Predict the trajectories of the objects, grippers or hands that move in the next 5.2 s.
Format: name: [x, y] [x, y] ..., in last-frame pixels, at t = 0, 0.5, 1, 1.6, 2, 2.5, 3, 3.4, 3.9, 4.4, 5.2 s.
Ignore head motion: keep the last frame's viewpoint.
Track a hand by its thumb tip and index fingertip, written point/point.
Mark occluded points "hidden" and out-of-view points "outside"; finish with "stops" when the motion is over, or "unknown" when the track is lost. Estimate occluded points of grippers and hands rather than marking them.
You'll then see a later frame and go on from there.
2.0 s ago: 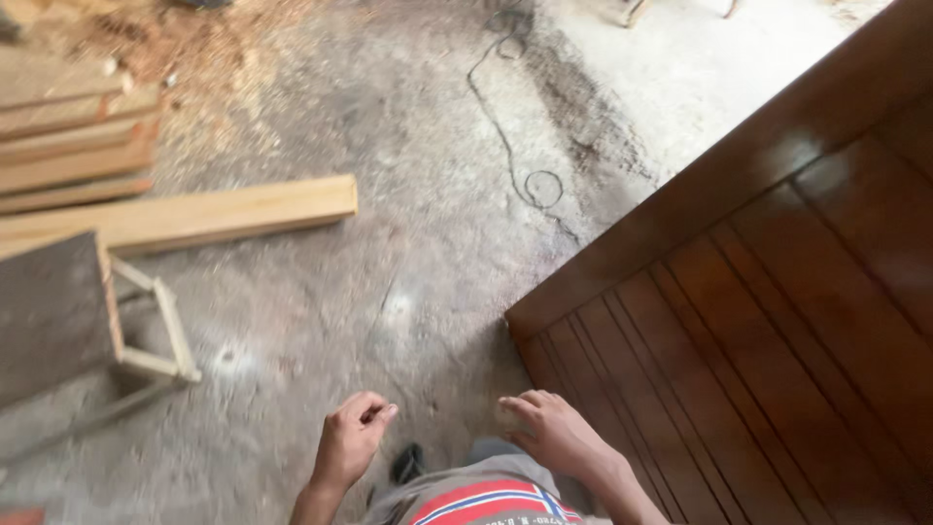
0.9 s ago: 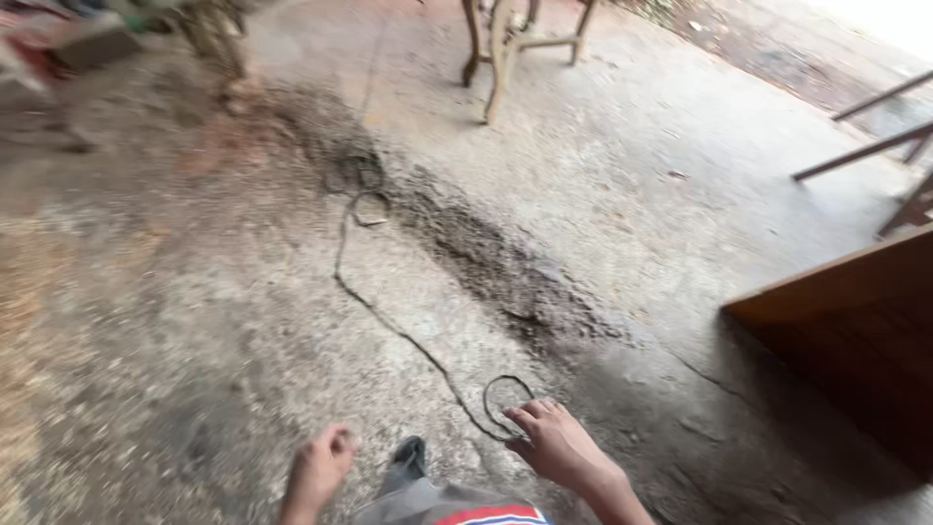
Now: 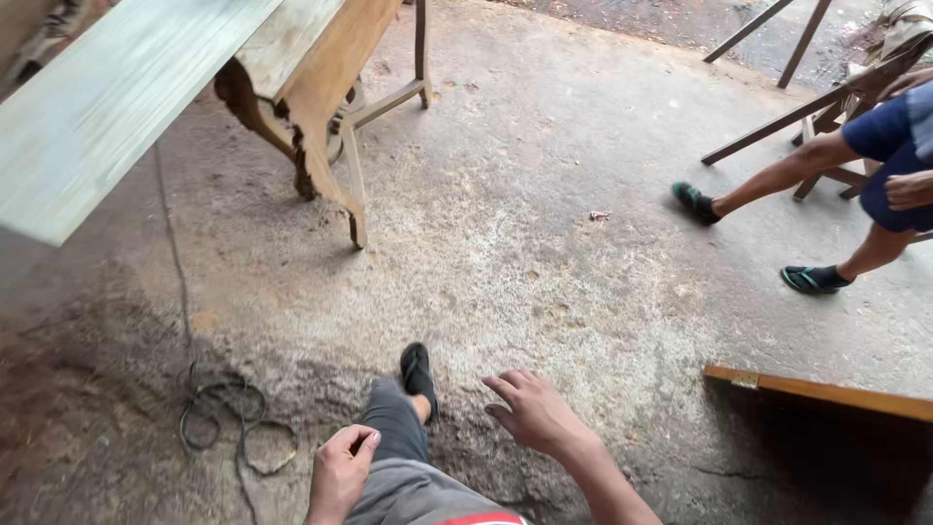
left hand: [375, 436]/[372, 438] [371, 160]/[367, 163] [398, 101]/[391, 104] outside outside outside outside outside outside outside outside
right hand: [489, 411]/[485, 378] [491, 207]/[495, 187] [479, 82]/[479, 74] outside outside outside outside outside outside outside outside

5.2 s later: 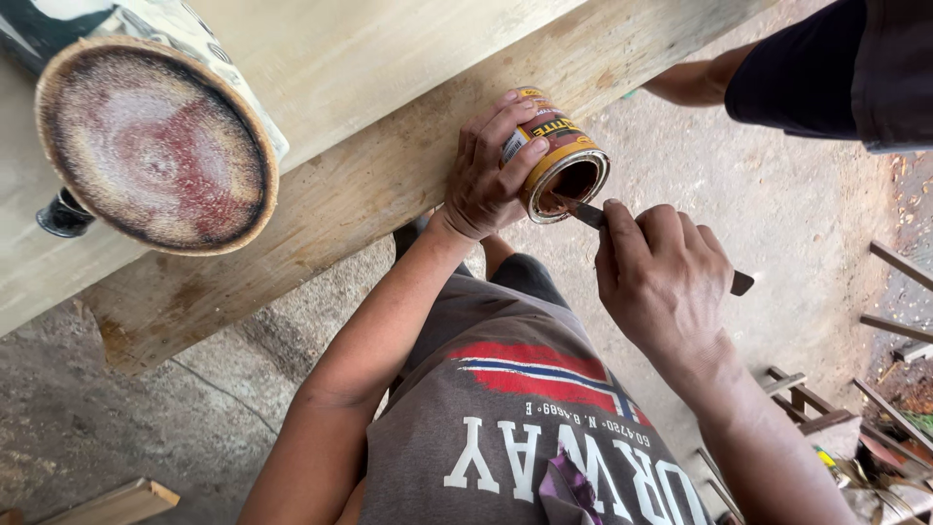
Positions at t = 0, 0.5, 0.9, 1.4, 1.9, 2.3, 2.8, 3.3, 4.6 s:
yellow-labelled can of wood filler: [555, 160] [558, 171] [559, 170] [558, 160] [510, 136] [504, 134] [551, 142] [573, 313] outside
putty knife with dark handle: [612, 223] [616, 247] [637, 267] [629, 226] [621, 228] [620, 222] [665, 232] [643, 392] outside
left hand: [574, 185]/[544, 148] [574, 184]/[540, 143] [576, 186]/[545, 148] [574, 189]/[526, 120] [542, 177]/[481, 94] [544, 180]/[481, 98] [561, 180]/[515, 102] [568, 277]/[552, 275] outside
right hand: [609, 231]/[616, 203] [621, 247]/[598, 216] [637, 265]/[623, 237] [609, 227]/[615, 206] [609, 238]/[612, 217] [607, 232]/[611, 214] [646, 241]/[648, 220] [621, 355]/[603, 311] outside

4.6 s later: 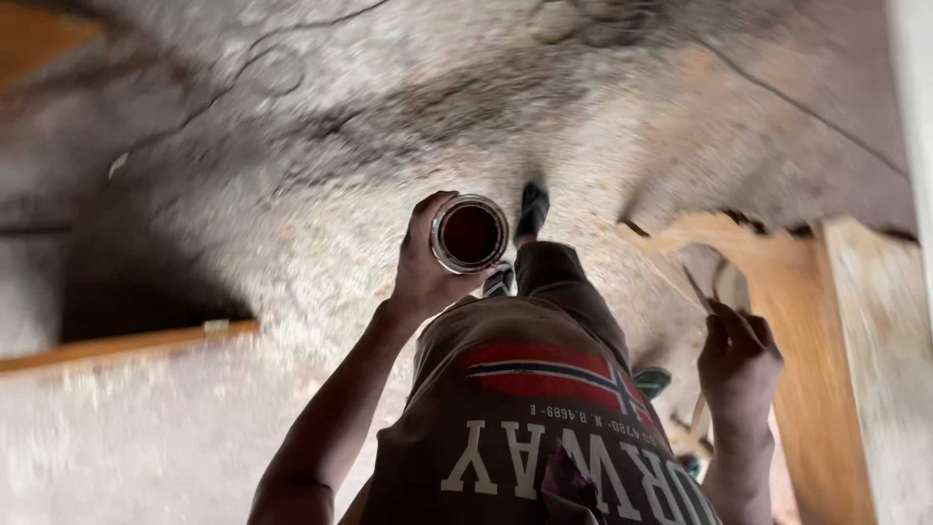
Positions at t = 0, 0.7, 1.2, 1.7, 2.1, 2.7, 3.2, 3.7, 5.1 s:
yellow-labelled can of wood filler: [468, 235] outside outside outside outside outside outside outside outside
putty knife with dark handle: [709, 306] outside outside outside outside outside outside outside outside
left hand: [491, 266]/[449, 191] outside outside outside outside outside outside outside outside
right hand: [709, 310]/[704, 296] outside outside outside outside outside outside outside outside

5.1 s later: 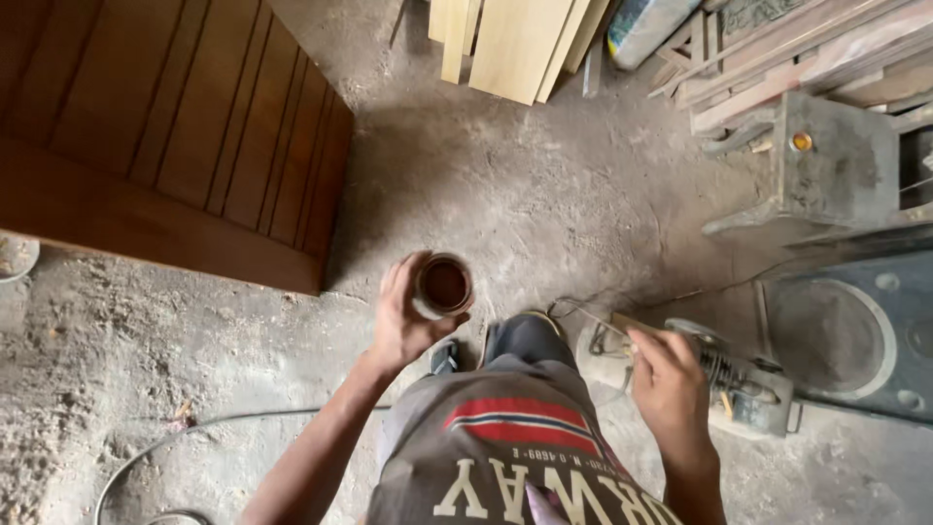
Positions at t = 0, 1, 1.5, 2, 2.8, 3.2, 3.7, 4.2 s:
yellow-labelled can of wood filler: [442, 286] outside outside outside outside outside outside outside
putty knife with dark handle: [620, 331] outside outside outside outside outside outside outside
left hand: [462, 314]/[424, 254] outside outside outside outside outside outside outside
right hand: [639, 357]/[634, 334] outside outside outside outside outside outside outside

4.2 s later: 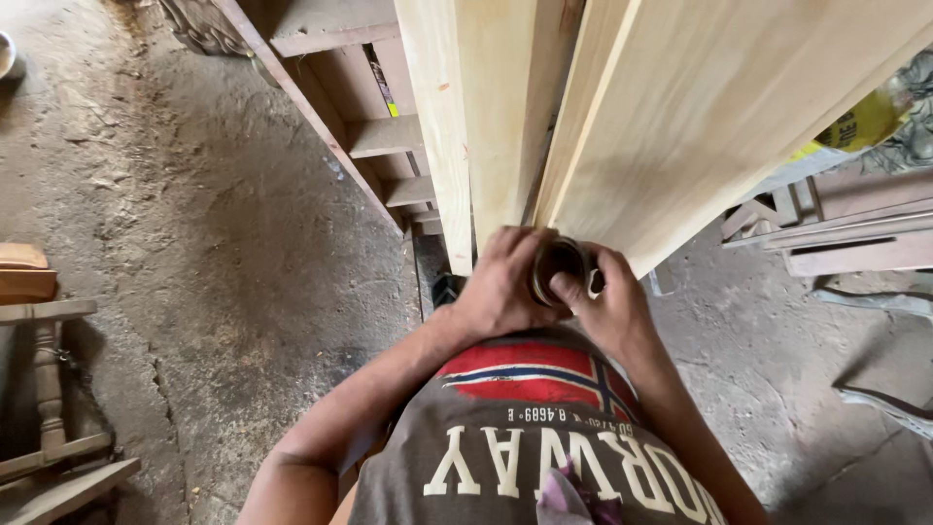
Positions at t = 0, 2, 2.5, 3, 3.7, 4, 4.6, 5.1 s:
yellow-labelled can of wood filler: [558, 271] [647, 359] [644, 346] [593, 340] [385, 297] [330, 276] [366, 228] [357, 157]
putty knife with dark handle: [590, 271] hidden hidden hidden [413, 277] [401, 269] [372, 209] outside
long narrow pale wooden plank: [499, 109] hidden hidden outside stops
right hand: [558, 279]/[581, 244] [641, 366]/[678, 355] [637, 357]/[675, 343] [586, 345]/[627, 329] [403, 317]/[420, 254] [440, 267]/[403, 249] [396, 222]/[376, 196] outside

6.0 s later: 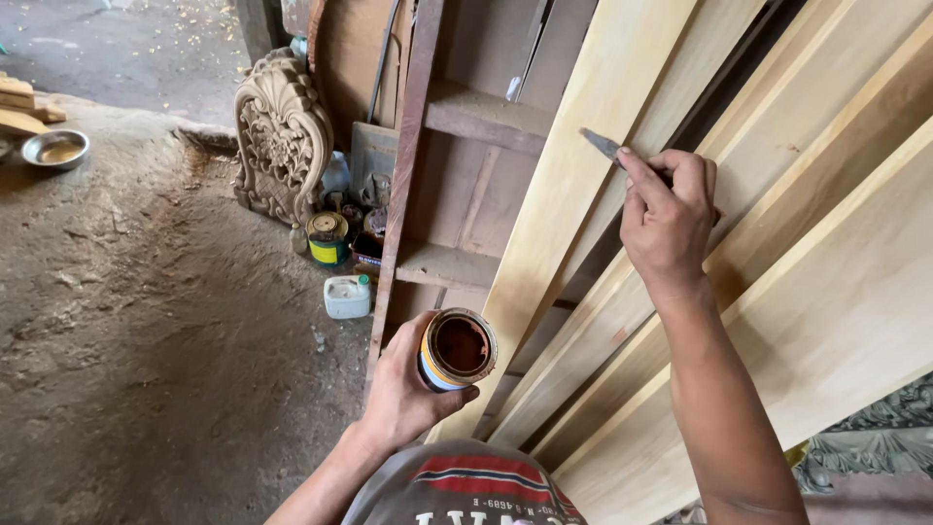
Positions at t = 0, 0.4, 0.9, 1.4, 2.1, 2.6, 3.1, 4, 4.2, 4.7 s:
yellow-labelled can of wood filler: [455, 350] [453, 335] [448, 323] [451, 327] [465, 241] outside [549, 12] [553, 429] [564, 495] outside
putty knife with dark handle: [624, 156] [635, 164] [622, 164] [624, 159] [740, 38] hidden hidden [641, 454] [612, 505] outside
left hand: [472, 392]/[441, 315] [466, 376]/[440, 300] [464, 361]/[434, 287] [465, 363]/[433, 292] [491, 280]/[454, 201] [641, 56]/outside [571, 85]/outside [554, 459]/[555, 380] outside/[561, 448] outside
right hand: [640, 180]/[623, 151] [643, 174]/[622, 148] [632, 175]/[614, 147] [635, 174]/[621, 149] [750, 78]/[756, 52] outside outside [652, 470]/[646, 447] [615, 520]/[617, 494] outside

